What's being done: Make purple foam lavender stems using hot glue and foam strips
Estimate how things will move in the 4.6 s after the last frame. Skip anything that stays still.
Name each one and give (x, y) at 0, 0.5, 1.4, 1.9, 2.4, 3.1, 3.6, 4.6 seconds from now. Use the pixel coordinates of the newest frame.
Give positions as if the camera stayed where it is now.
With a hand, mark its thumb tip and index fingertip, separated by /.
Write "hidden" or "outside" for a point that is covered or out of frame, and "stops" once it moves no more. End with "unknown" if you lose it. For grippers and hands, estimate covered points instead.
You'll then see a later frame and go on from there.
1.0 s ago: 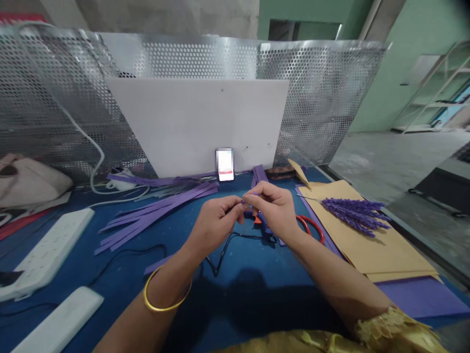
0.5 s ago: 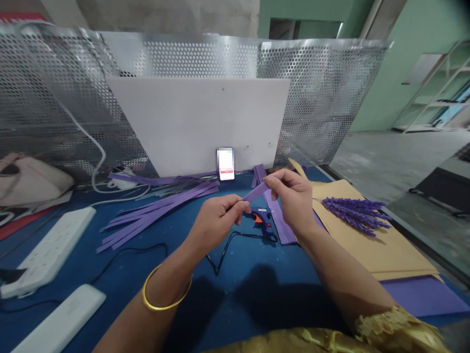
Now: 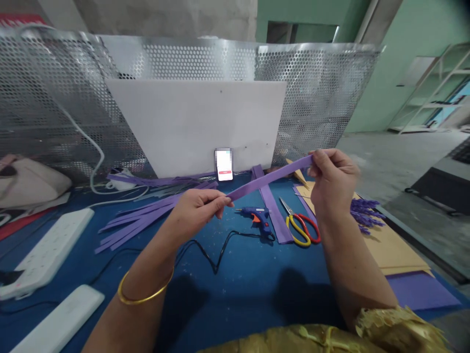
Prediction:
long purple foam strip: (253, 185) (265, 171) (236, 191) (198, 224) (204, 220) (205, 218) (205, 217) (218, 220)
blue hot glue gun: (260, 217) (260, 217) (260, 217) (260, 217) (260, 217) (261, 213) (271, 211) (258, 229)
left hand: (230, 199)/(224, 217) (158, 199)/(155, 206) (130, 224)/(159, 214) (221, 223)/(219, 221) (228, 227)/(224, 223) (226, 225)/(223, 224) (226, 224)/(223, 221) (239, 233)/(232, 235)
right hand: (315, 148)/(313, 158) (381, 135)/(375, 154) (280, 198)/(283, 201) (243, 241)/(246, 237) (240, 248)/(235, 245) (259, 218)/(263, 222) (256, 226)/(258, 220) (246, 241)/(249, 236)

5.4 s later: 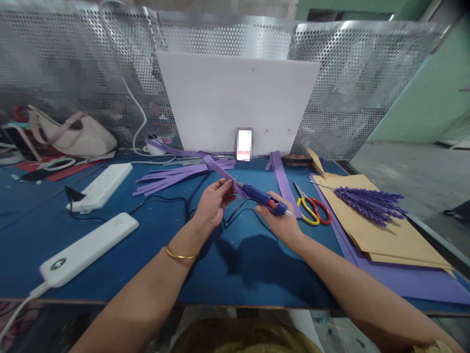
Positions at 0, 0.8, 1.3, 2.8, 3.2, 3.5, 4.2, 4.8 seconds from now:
long purple foam strip: (220, 171) (221, 170) (219, 170) (216, 169) (214, 168) (212, 168) (209, 167) (208, 167)
left hand: (236, 180)/(230, 182) (237, 180)/(231, 183) (236, 179)/(229, 183) (231, 176)/(223, 178) (229, 174)/(221, 178) (227, 173)/(219, 177) (222, 171)/(215, 176) (221, 170)/(215, 175)

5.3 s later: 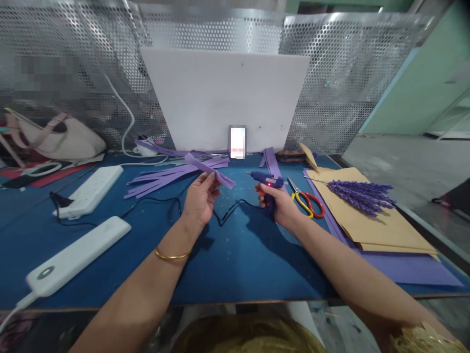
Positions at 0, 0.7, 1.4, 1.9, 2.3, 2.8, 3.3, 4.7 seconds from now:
long purple foam strip: (203, 167) (206, 177) (209, 189) (220, 195) (225, 197) stops
left hand: (219, 172)/(210, 176) (230, 182)/(223, 181) (252, 198)/(248, 203) (243, 194)/(244, 194) (248, 197)/(246, 198) (247, 197)/(245, 196) (246, 196)/(247, 198) (242, 196)/(242, 195)

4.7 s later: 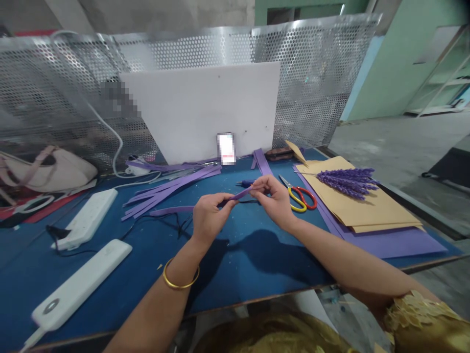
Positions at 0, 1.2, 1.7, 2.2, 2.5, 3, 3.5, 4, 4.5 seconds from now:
long purple foam strip: (220, 204) (200, 211) stops
left hand: (235, 200)/(236, 199) (242, 203)/(246, 205) (242, 205)/(245, 206) (240, 205)/(244, 208) (243, 205)/(244, 215) (242, 205)/(242, 215) (239, 202)/(242, 207) (244, 204)/(245, 210) (242, 203)/(241, 213)
right hand: (249, 192)/(253, 188) (246, 193)/(248, 194) (251, 187)/(251, 193) (240, 202)/(242, 198) (247, 193)/(247, 196) (252, 183)/(252, 192) (248, 190)/(247, 192) (245, 198)/(250, 198) (252, 187)/(257, 188)

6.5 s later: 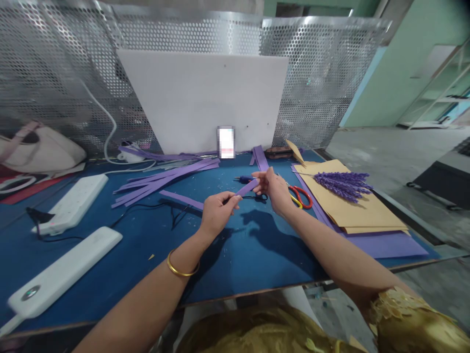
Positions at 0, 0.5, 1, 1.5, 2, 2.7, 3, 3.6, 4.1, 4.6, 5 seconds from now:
right hand: (259, 171)/(251, 178) (245, 190)/(250, 194) (256, 178)/(260, 186) (243, 195)/(240, 188) (242, 194)/(244, 197) (260, 173)/(262, 181) (241, 194)/(241, 194) (255, 179)/(260, 187) (256, 178)/(259, 186) (259, 173)/(261, 184) (266, 165)/(259, 178)

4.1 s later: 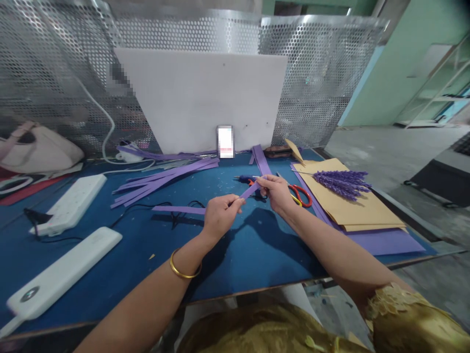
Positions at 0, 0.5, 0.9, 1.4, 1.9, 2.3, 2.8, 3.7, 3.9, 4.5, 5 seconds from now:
long purple foam strip: (203, 211) (201, 210) (200, 210) (203, 213) (203, 212) (202, 211) (244, 193) (286, 178) (303, 164) stops
left hand: (242, 199)/(245, 208) (240, 197)/(243, 204) (238, 194)/(240, 200) (242, 198)/(244, 207) (242, 199)/(244, 206) (240, 195)/(242, 201) (241, 196)/(244, 206) (242, 197)/(244, 205) (239, 194)/(241, 203) (229, 186)/(228, 193) (220, 182)/(220, 197)
right hand: (256, 177)/(259, 184) (259, 172)/(261, 183) (266, 164)/(259, 176) (253, 179)/(257, 187) (260, 172)/(267, 181) (261, 170)/(255, 181) (263, 167)/(266, 177) (256, 175)/(258, 183) (273, 161)/(276, 171) (277, 158)/(280, 167) (279, 157)/(279, 167)

